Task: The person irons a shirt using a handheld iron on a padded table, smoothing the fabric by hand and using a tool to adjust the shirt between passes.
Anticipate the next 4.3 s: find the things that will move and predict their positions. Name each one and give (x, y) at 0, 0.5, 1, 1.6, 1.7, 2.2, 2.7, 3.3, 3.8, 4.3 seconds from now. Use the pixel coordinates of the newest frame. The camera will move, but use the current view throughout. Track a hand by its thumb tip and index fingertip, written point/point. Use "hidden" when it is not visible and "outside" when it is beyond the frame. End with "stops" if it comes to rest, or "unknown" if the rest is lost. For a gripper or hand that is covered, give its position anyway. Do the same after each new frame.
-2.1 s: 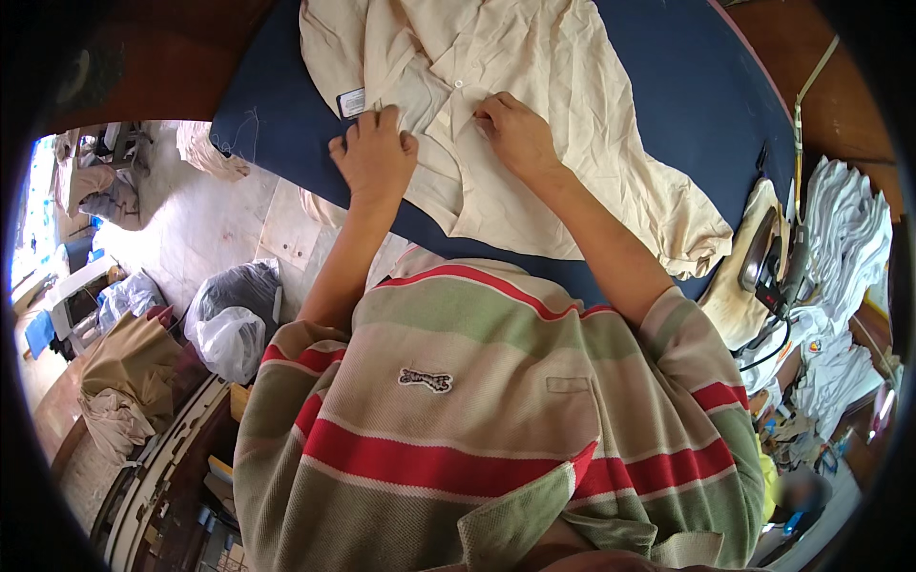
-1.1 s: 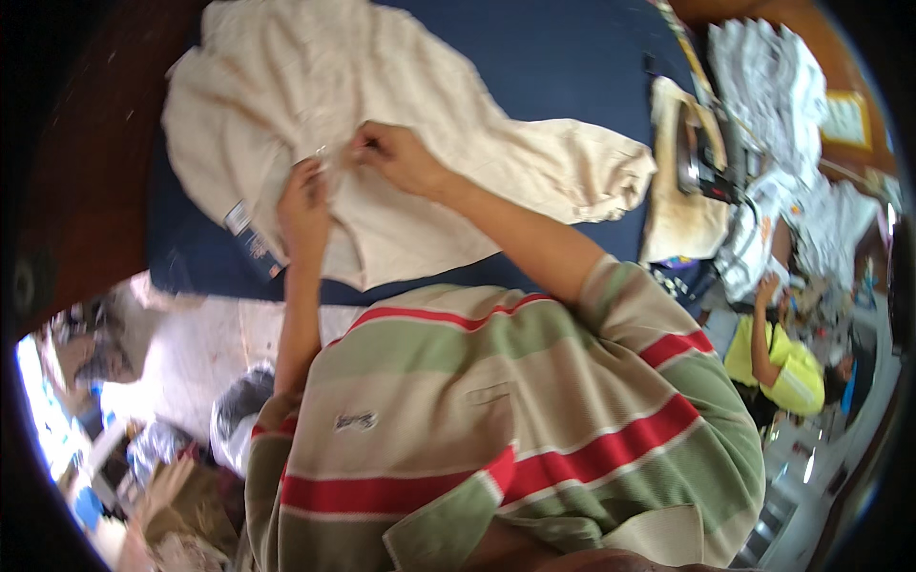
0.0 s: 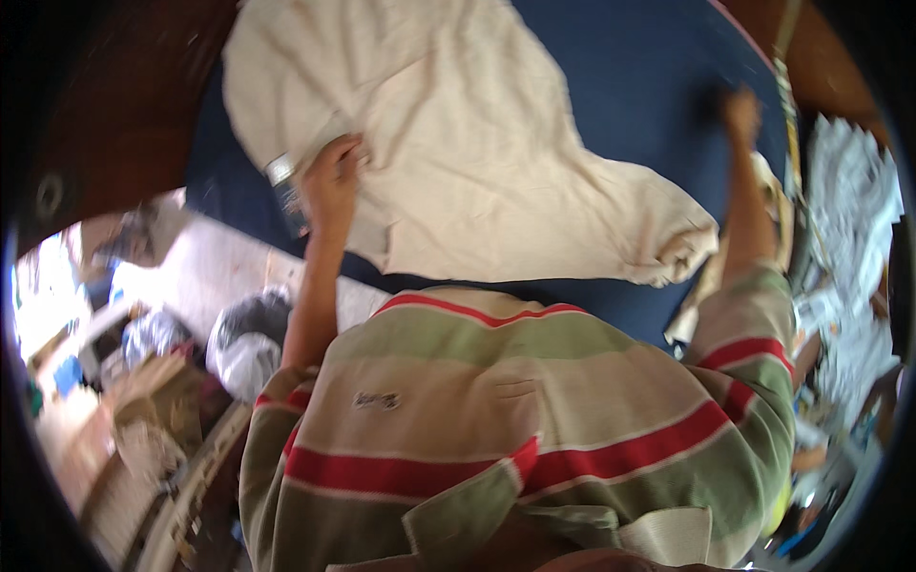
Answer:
cream button-up shirt: (444, 136) (429, 141) (416, 156) (409, 164) (409, 163) (409, 155) (418, 150) (407, 163) (396, 149) (396, 149)
small black thread snips: (745, 109) (743, 98) (400, 123) (374, 135) (375, 134) (400, 100) (396, 116) (387, 139) (498, 99) (400, 152)
left hand: (353, 150)/(353, 139) (358, 143)/(360, 136) (366, 120)/(363, 117) (370, 118)/(366, 115) (369, 118)/(365, 114) (386, 145)/(379, 149) (380, 150)/(373, 153) (345, 150)/(340, 155) (281, 219)/(280, 223) (363, 216)/(359, 189)
right hand: (723, 95)/(727, 90) (747, 103)/(750, 98) (422, 124)/(428, 111) (395, 134)/(410, 125) (396, 134)/(411, 126) (417, 102)/(425, 99) (419, 119)/(424, 112) (411, 141)/(413, 124) (503, 106)/(505, 92) (419, 152)/(420, 146)

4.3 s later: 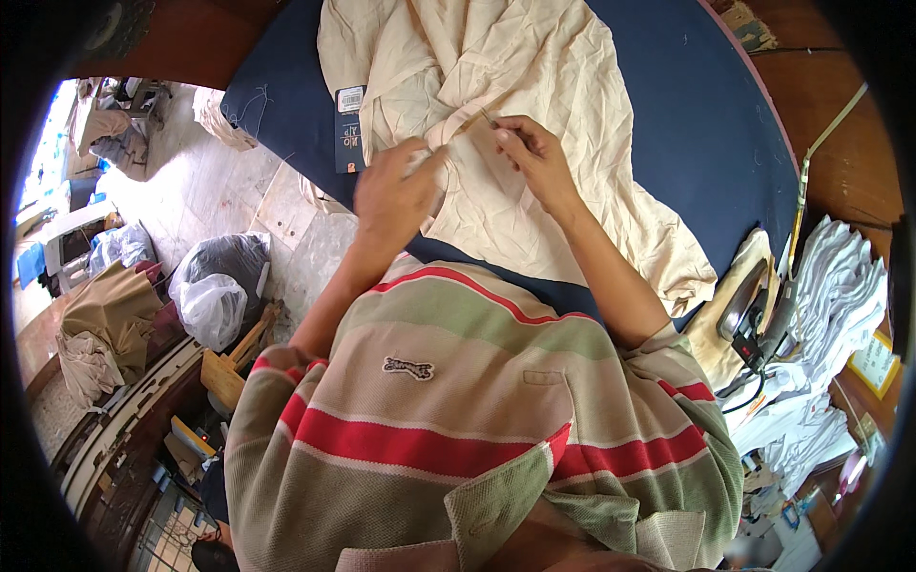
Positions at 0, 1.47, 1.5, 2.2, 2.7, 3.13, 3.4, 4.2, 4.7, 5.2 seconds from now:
cream button-up shirt: (494, 114) (515, 119) (514, 119) (509, 129) stops
small black thread snips: (499, 124) (476, 134) (476, 139) (477, 165) (487, 161) (487, 160) (488, 160) (460, 168) (601, 135) (748, 200)
left hand: (416, 175)/(423, 147) (428, 148)/(427, 152) (429, 146)/(428, 150) (432, 151)/(437, 145) (431, 165)/(433, 147) (434, 164)/(434, 153) (426, 169)/(426, 160) (427, 179)/(428, 173) (308, 154)/(294, 145) (435, 147)/(421, 132)
right hand: (498, 133)/(494, 128) (471, 142)/(470, 134) (470, 147)/(469, 139) (476, 175)/(475, 161) (488, 173)/(490, 161) (486, 170)/(487, 160) (487, 169)/(487, 159) (467, 178)/(472, 168) (596, 138)/(600, 125) (640, 193)/(658, 169)

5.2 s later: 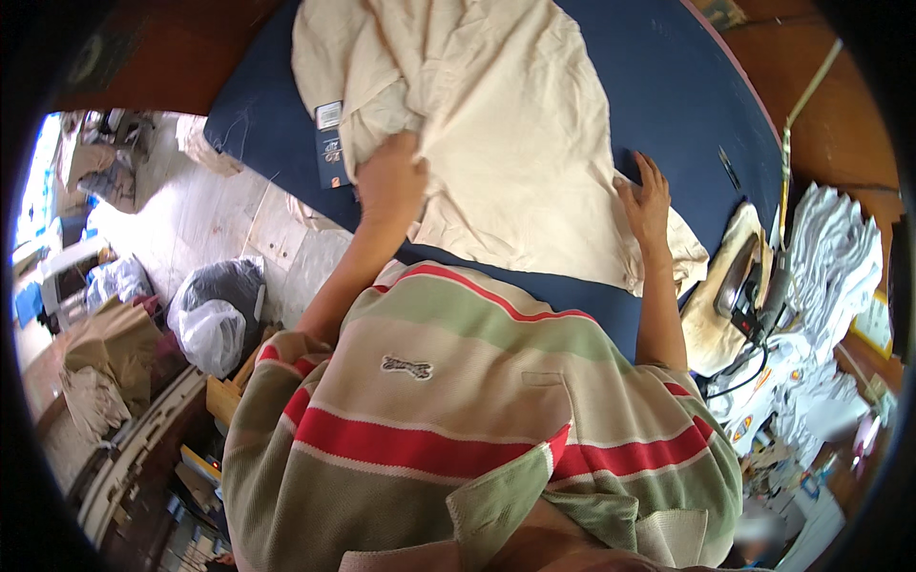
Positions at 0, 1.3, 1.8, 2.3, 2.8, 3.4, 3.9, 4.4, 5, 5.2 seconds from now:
cream button-up shirt: (479, 129) (464, 119) (456, 124) (449, 129) (463, 118) (490, 83) (537, 82) (445, 113) (459, 107) (462, 111)
small black thread snips: (730, 170) (722, 149) (447, 74) (432, 77) (730, 106) stops
left hand: (413, 156)/(398, 142) (391, 85)/(389, 82) (388, 62)/(388, 58) (375, 57)/(374, 53) (402, 195)/(385, 192) (337, 29)/(325, 11) (261, 61)/(271, 25) (527, 141)/(559, 124) (572, 146)/(585, 130) (518, 229)/(527, 219)
right hand: (621, 177)/(637, 151) (723, 154)/(724, 152) (455, 81)/(467, 76) (443, 77)/(454, 69) (693, 211)/(697, 237) (757, 181)/(752, 183) (779, 231)/(780, 231) (662, 207)/(666, 195) (647, 191)/(654, 180) (619, 248)/(621, 230)

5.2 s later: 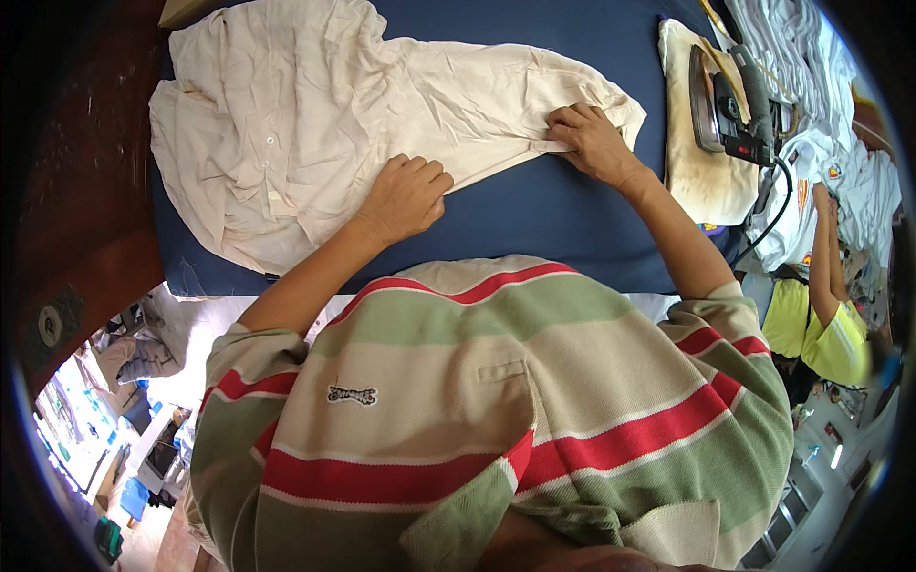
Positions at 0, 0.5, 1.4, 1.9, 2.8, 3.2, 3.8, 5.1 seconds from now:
cream button-up shirt: (329, 136) (334, 135) (351, 129) (364, 132) (342, 126) (341, 130) (335, 125) (329, 144)
steam iron: (730, 107) (730, 107) (730, 107) (730, 107) (730, 107) (730, 107) (730, 107) (481, 100)
left hand: (442, 199)/(444, 184) (465, 117)/(454, 87) (445, 56)/(436, 56) (437, 53)/(435, 43) (465, 98)/(456, 69) (454, 94)/(447, 57) (425, 168)/(407, 130) (331, 242)/(332, 221)
right hand: (557, 151)/(546, 133) (484, 100)/(481, 84) (547, 60)/(554, 61) (553, 65)/(560, 61) (519, 96)/(524, 73) (520, 105)/(523, 70) (535, 94)/(529, 58) (459, 80)/(442, 42)

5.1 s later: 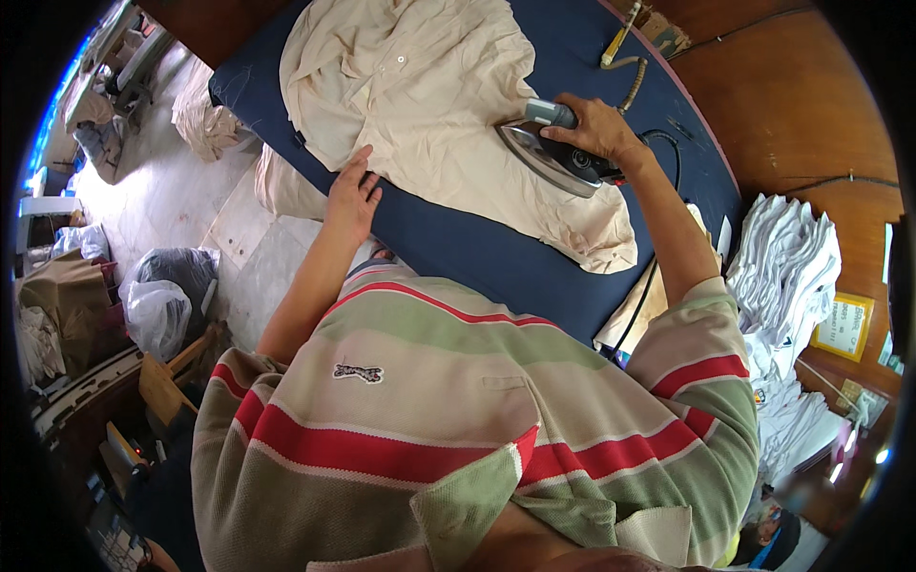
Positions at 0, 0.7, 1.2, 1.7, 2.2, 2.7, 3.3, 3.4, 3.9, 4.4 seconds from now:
cream button-up shirt: (429, 100) (434, 119) (420, 125) (433, 110) stops
steam iron: (558, 147) (532, 202) (482, 186) (542, 157) (561, 144) (544, 204) (549, 166) (576, 148) (575, 167) (517, 158)
left hand: (361, 159)/(371, 151) (337, 163)/(347, 155) (336, 164)/(348, 157) (445, 161)/(431, 128) (467, 185)/(463, 145) (452, 163)/(456, 135) (451, 173)/(455, 140) (453, 176)/(458, 143) (450, 178)/(454, 143) (424, 184)/(428, 149)
right hand: (547, 133)/(554, 107) (533, 211)/(533, 185) (470, 180)/(490, 156) (530, 136)/(551, 126) (552, 126)/(569, 116) (546, 225)/(549, 200) (539, 149)/(561, 144) (566, 121)/(590, 125) (575, 166)/(584, 147) (512, 157)/(526, 139)

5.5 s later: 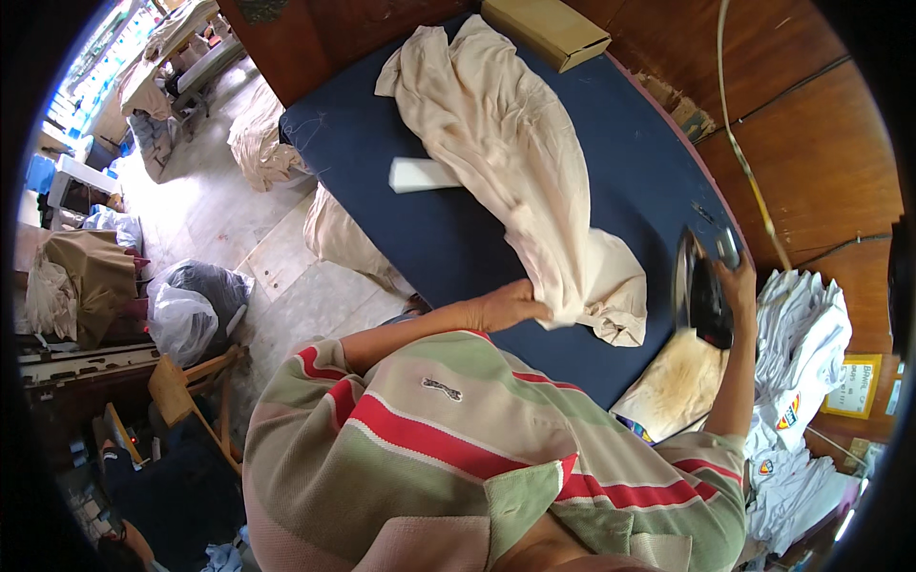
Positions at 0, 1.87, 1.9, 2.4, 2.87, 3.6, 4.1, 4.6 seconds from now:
cream button-up shirt: (515, 164) (570, 53) (569, 51) (494, 161) (490, 196) (504, 197) (510, 194) (519, 188)
steam iron: (706, 283) (713, 362) stops
left hand: (550, 312)/(565, 296) outside outside outside (537, 119)/(541, 106) (554, 137)/(563, 123) (567, 168)/(574, 146) (574, 159)/(582, 157)
right hand: (717, 263)/(738, 250) (826, 190)/(830, 199) (834, 213)/(837, 220) (681, 208)/(679, 210) (594, 305)/(610, 304) (669, 258)/(682, 245) (701, 232)/(709, 216) (695, 210)/(695, 210)

